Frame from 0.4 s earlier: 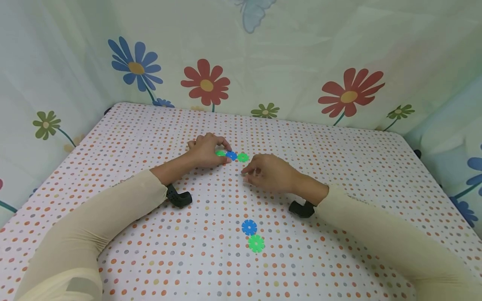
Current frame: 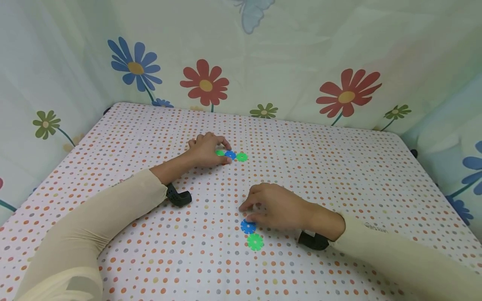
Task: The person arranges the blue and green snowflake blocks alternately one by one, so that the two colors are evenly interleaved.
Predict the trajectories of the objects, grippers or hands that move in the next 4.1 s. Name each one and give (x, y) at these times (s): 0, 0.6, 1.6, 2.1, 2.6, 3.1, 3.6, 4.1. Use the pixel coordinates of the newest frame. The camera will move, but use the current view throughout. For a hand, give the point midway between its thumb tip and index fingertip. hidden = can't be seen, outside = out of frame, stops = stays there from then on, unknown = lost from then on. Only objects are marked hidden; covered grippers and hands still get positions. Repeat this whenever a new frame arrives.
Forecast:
blue snowflake block: (248, 227) (248, 226) (248, 227) (248, 227) (248, 228) (249, 228) (255, 211) (262, 177)
left hand: (241, 155) (252, 156) stops
right hand: (254, 215) (258, 228) (258, 229) (258, 229) (257, 230) (258, 230) (265, 213) (271, 179)

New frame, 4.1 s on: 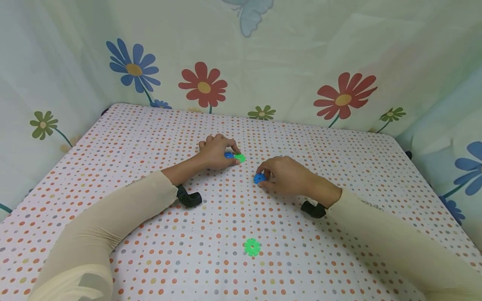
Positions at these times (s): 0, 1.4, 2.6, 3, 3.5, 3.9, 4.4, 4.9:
blue snowflake block: (259, 178) (250, 156) stops
left hand: (250, 158) (250, 158) (250, 158) (249, 159) (250, 158) (251, 157) (262, 158) (261, 158)
right hand: (268, 180) (260, 158) (259, 159) (258, 159) (262, 175) (260, 224) (260, 253) (259, 253)

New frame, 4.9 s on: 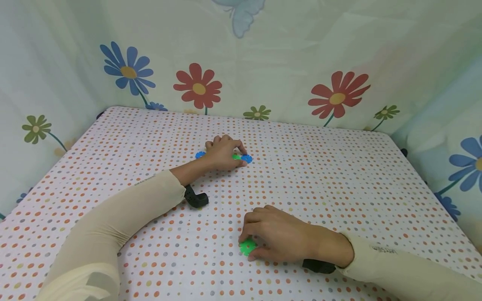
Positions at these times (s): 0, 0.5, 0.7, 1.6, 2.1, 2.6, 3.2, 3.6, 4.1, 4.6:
green snowflake block: (247, 247) (247, 246) (247, 246) (248, 246) (249, 246) (254, 240) (264, 185) (265, 170) (262, 159) (260, 158)
right hand: (255, 253) (256, 252) (256, 251) (256, 251) (257, 252) (262, 244) (272, 189) (273, 171) (270, 160) (268, 159)

